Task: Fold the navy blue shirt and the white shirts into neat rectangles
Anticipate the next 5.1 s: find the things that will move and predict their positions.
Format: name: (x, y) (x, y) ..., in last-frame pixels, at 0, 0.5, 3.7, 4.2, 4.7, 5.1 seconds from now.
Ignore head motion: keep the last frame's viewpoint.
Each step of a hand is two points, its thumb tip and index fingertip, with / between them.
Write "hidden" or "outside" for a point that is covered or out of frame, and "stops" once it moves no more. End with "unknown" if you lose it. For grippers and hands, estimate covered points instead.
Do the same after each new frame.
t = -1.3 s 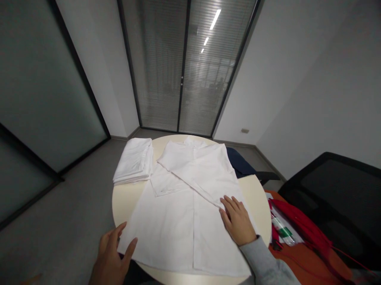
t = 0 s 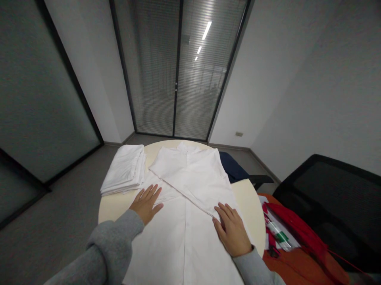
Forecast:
left hand: (160, 205)/(161, 190) (134, 249)/(137, 226) (171, 156)/(168, 150) (159, 169)/(163, 161) (171, 164)/(171, 157) (186, 163)/(183, 161)
right hand: (216, 220)/(214, 209) (216, 219)/(215, 209) (219, 217)/(226, 200) (228, 208)/(221, 208) (225, 203)/(219, 194) (210, 204)/(209, 191)

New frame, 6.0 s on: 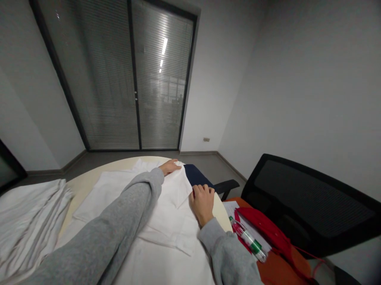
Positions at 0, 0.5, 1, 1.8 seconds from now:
left hand: (183, 166)/(179, 161) (184, 165)/(182, 160) (190, 161)/(187, 159) (186, 161)/(187, 156)
right hand: (193, 191)/(193, 192) (196, 191)/(193, 183) (198, 194)/(193, 185) (199, 191)/(200, 186)

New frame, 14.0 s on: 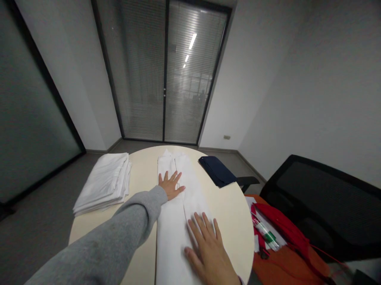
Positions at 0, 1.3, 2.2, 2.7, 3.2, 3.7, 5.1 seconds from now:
left hand: (184, 188)/(181, 173) (178, 180)/(180, 173) (181, 183)/(183, 175) (185, 166)/(180, 168) (186, 166)/(183, 163) (182, 190)/(180, 178) (162, 249)/(174, 238)
right hand: (187, 251)/(186, 224) (179, 185)/(179, 177) (183, 187)/(183, 176) (177, 190)/(183, 176) (175, 211)/(176, 193) (177, 237)/(172, 219) (186, 207)/(178, 196)

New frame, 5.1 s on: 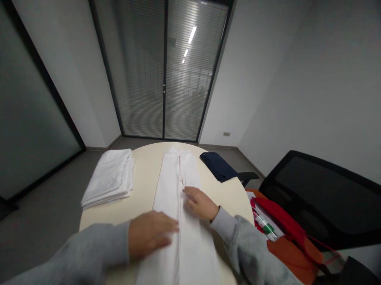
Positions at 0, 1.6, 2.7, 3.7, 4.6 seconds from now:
white button-up shirt: (179, 204) (181, 194) (181, 193) (180, 187) (181, 214)
left hand: (170, 237)/(180, 228) (173, 148)/(173, 147) (174, 153)/(171, 156) (171, 149)/(174, 149) (166, 186)/(172, 184)
right hand: (190, 200)/(182, 190) (185, 151)/(188, 151) (187, 153)/(190, 155) (195, 152)/(193, 149) (197, 188)/(194, 186)

